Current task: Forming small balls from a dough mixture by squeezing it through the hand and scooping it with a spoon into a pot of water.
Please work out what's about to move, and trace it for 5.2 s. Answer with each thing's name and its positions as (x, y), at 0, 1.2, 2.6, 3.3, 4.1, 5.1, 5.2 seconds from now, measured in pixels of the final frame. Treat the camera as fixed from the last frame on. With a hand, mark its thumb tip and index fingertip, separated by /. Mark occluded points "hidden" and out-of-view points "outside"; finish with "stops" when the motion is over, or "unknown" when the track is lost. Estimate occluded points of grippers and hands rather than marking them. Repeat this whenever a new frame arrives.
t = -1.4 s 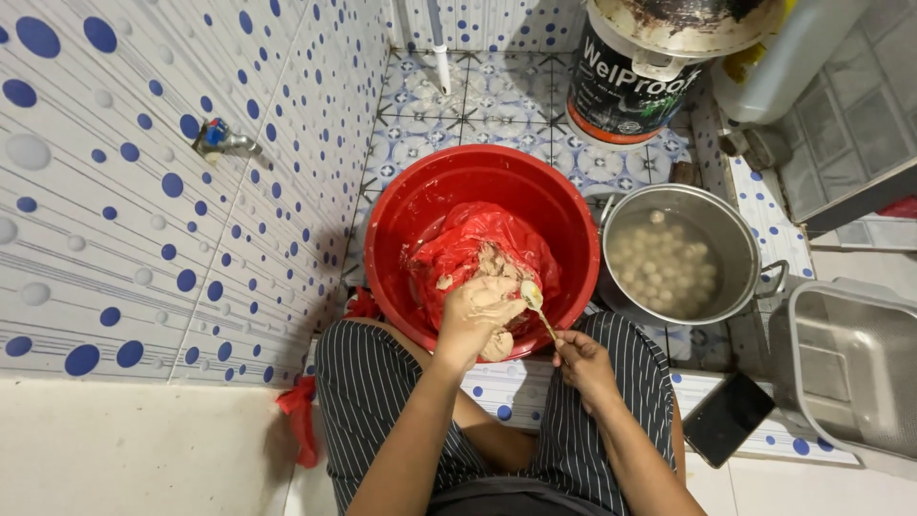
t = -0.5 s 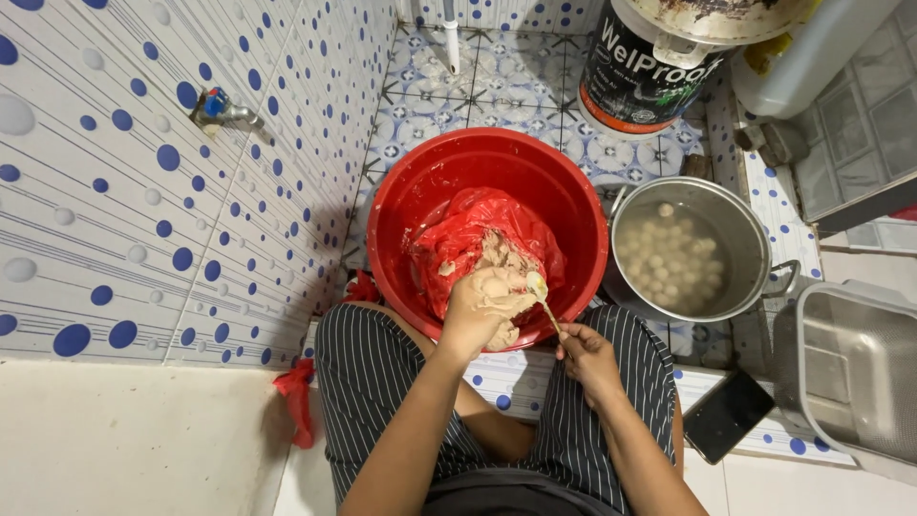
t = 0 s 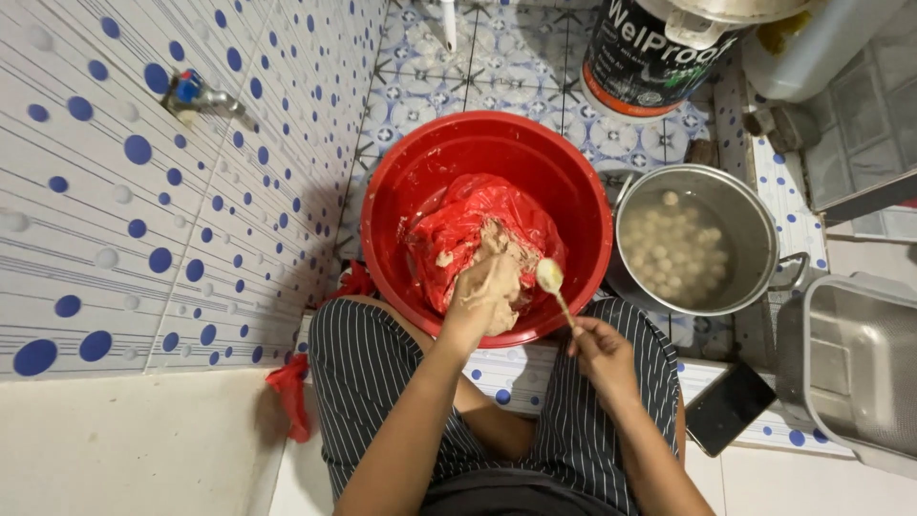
small metal spoon: (557, 292) (531, 281) (616, 259) (548, 295) (549, 296) (556, 293) (556, 292)
handful of beige dough: (496, 284) (497, 285) (500, 273) (510, 249) (462, 274) (492, 303) (498, 304)
left hand: (519, 275)/(517, 270) (507, 282)/(506, 282) (528, 265)/(507, 264) (538, 251)/(526, 246) (466, 243)/(472, 258) (517, 287)/(507, 281) (523, 296)/(518, 279)
right hand: (577, 329)/(570, 320) (566, 312)/(552, 303) (639, 293)/(630, 289) (585, 319)/(569, 312) (573, 329)/(565, 318) (577, 322)/(569, 313) (577, 322)/(569, 313)

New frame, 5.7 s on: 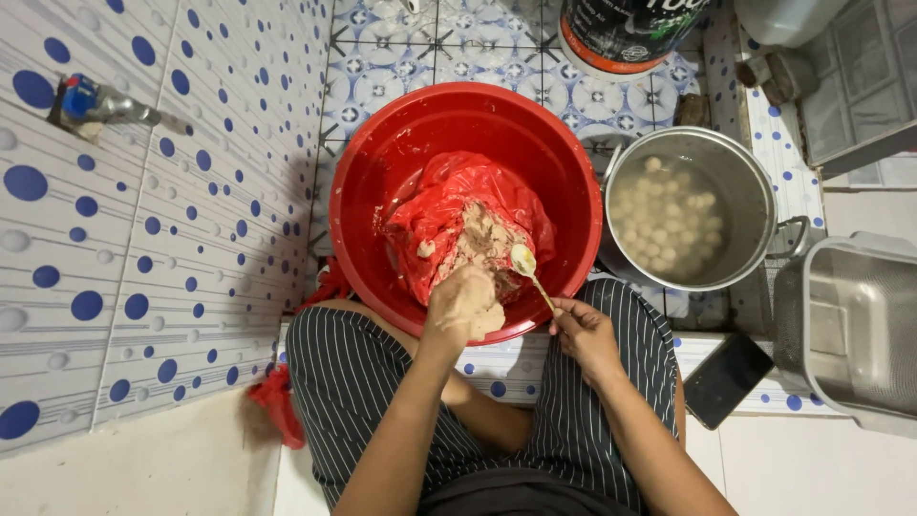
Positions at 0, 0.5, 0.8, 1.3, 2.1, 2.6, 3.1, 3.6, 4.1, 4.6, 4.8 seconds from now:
small metal spoon: (534, 280) (533, 278) (534, 279) (534, 259) (498, 287) (605, 247) (676, 216) (558, 281) (553, 336) (533, 354) (521, 345)
handful of beige dough: (473, 301) (474, 299) (476, 294) (474, 295) (471, 286) (466, 278) (463, 278) (473, 276) (514, 306) (452, 279) (457, 281)
small dough ball: hidden hidden hidden hidden (473, 275) (588, 224) hidden hidden hidden hidden hidden
left hand: (484, 291)/(478, 269) (502, 303)/(486, 279) (491, 298)/(489, 270) (495, 289)/(487, 268) (480, 290)/(482, 281) (477, 272)/(478, 274) (476, 280)/(473, 280) (500, 263)/(480, 271) (540, 305)/(540, 296) (465, 249)/(466, 248) (478, 264)/(472, 257)
right hand: (557, 312)/(549, 301) (557, 311)/(549, 299) (558, 311)/(549, 299) (581, 311)/(566, 288) (548, 333)/(529, 305) (634, 285)/(626, 278) (689, 243)/(683, 232) (597, 311)/(585, 299) (583, 359)/(562, 351) (578, 386)/(562, 379) (562, 378)/(547, 370)

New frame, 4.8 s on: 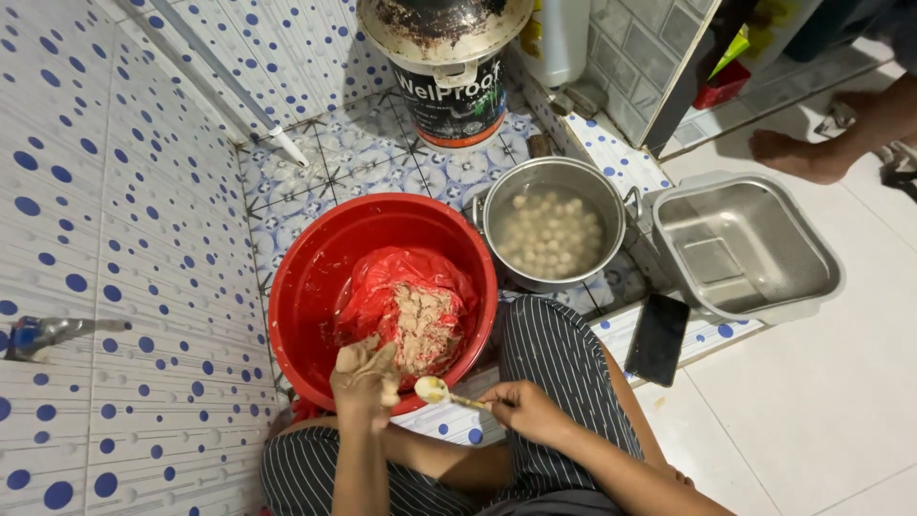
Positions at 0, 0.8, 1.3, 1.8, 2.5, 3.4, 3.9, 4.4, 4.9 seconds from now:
small metal spoon: (451, 397) (442, 370) (450, 359) (440, 370) (443, 370) (390, 393) (398, 409) (445, 360) (544, 247)
handful of beige dough: (367, 367) (370, 377) (376, 405) (378, 414) (391, 426) (388, 427) (387, 411) (377, 392) (389, 382)
small dough ball: hidden hidden hidden hidden hidden (377, 408) (374, 400) (418, 348) (528, 236)
left hand: (378, 346)/(373, 342) (393, 354)/(378, 348) (394, 379)/(392, 377) (398, 400)/(382, 394) (417, 407)/(407, 410) (413, 405)/(405, 411) (403, 401)/(403, 390) (398, 387)/(399, 380) (413, 369)/(393, 390)
right hand: (496, 410)/(483, 409) (480, 388)/(465, 384) (487, 382)/(471, 377) (475, 391)/(462, 388) (478, 391)/(466, 386) (460, 420)/(434, 401) (453, 428)/(429, 412) (491, 372)/(479, 372) (563, 261)/(557, 258)

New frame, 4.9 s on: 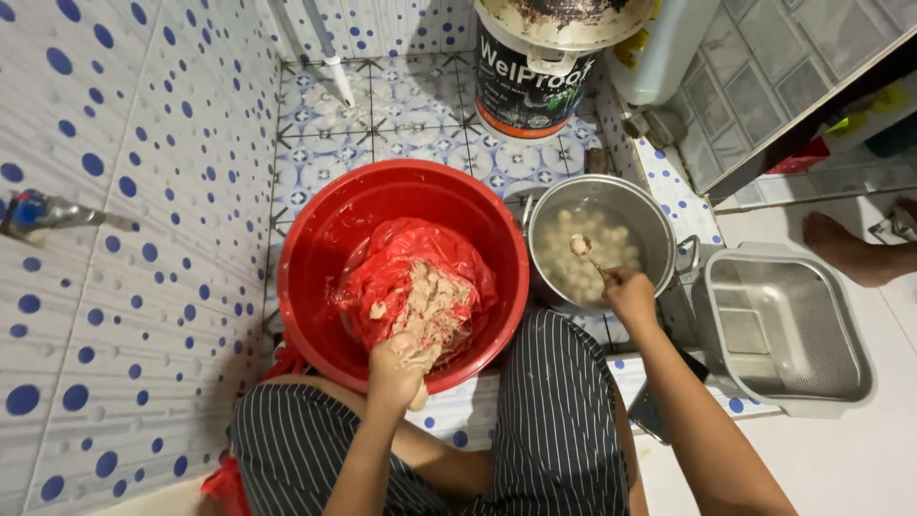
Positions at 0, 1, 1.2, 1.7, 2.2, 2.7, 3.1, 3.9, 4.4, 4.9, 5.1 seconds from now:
small metal spoon: (593, 261) (604, 237) (611, 227) (452, 396) (460, 391) (459, 334) (465, 323) stops
handful of beige dough: (410, 355) (409, 350) (401, 352) (401, 350) (378, 358) (393, 355) (410, 356) stops
left hand: (437, 349)/(413, 364) (437, 332)/(417, 347) (424, 326)/(401, 336) (423, 335)/(400, 337) (404, 347)/(402, 341) (418, 347)/(406, 333) (424, 343)/(418, 338) (429, 349)/(430, 336) (438, 360)/(424, 355) (434, 367)/(430, 341) (432, 348)/(426, 334)
right hand: (609, 281)/(603, 276) (616, 263)/(611, 258) (608, 265)/(608, 262) (497, 407)/(485, 407) (513, 402)/(502, 405) (486, 358)/(479, 353) (489, 350)/(481, 344) stops

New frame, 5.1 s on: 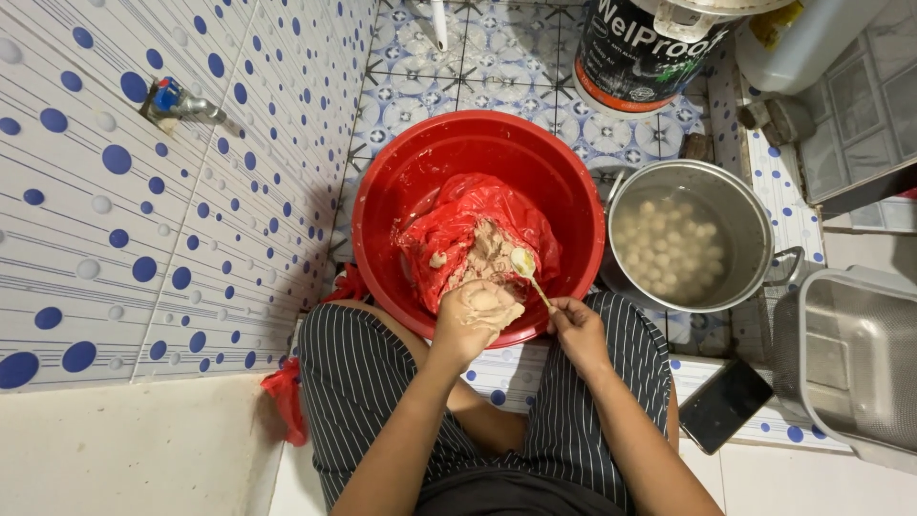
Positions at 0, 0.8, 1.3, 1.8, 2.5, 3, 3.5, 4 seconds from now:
small metal spoon: (534, 282) (539, 279) (508, 297) (507, 319) (663, 248) (643, 237) (540, 347) (537, 340)
handful of beige dough: (484, 305) (489, 307) (482, 312) (474, 308) (474, 302) (475, 300) (503, 310) (465, 315)
small dough ball: hidden hidden (477, 297) (485, 304) (653, 231) hidden hidden hidden
left hand: (504, 297)/(500, 283) (518, 317)/(510, 292) (509, 312)/(501, 287) (490, 307)/(485, 299) (495, 304)/(487, 307) (493, 295)/(474, 302) (515, 330)/(536, 295) (450, 268)/(468, 272)
right hand: (553, 309)/(546, 305) (574, 322)/(566, 308) (562, 342)/(552, 318) (544, 355)/(530, 345) (675, 278)/(670, 269) (659, 276)/(651, 269) (569, 365)/(554, 361) (588, 384)/(575, 358)

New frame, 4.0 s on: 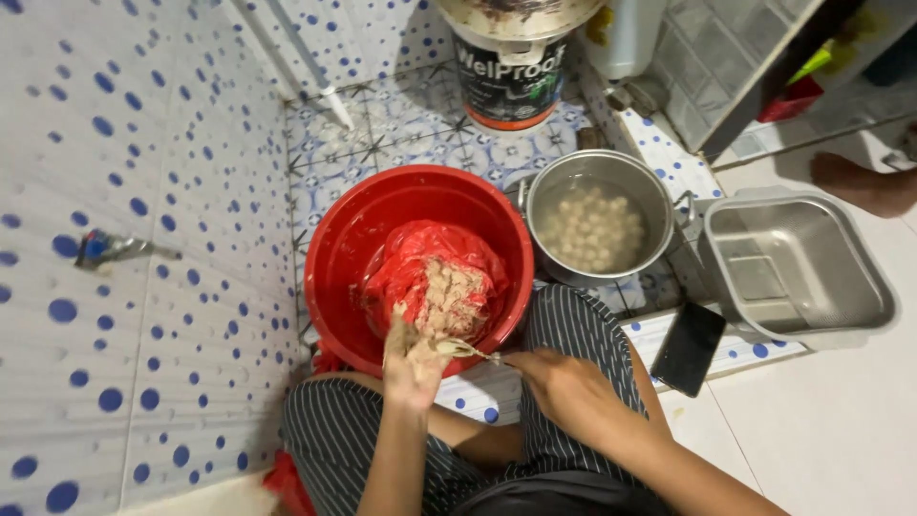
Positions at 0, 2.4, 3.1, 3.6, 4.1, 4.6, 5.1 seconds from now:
small metal spoon: (473, 353) (494, 299) (490, 310) (484, 311) (479, 314) (443, 320) (439, 343)
handful of beige dough: (418, 354) (411, 331) (442, 341) (438, 340) (426, 344) stops
left hand: (389, 317)/(411, 315) (421, 334)/(421, 344) (453, 333)/(452, 320) (462, 334)/(454, 320) (440, 336)/(440, 327) (456, 341)/(443, 338) (447, 342)/(444, 335)
right hand: (528, 376)/(510, 357) (521, 331)/(510, 322) (515, 336)/(508, 328) (510, 337)/(503, 330) (510, 339)/(502, 330) (502, 350)/(481, 329) (483, 369)/(462, 349)

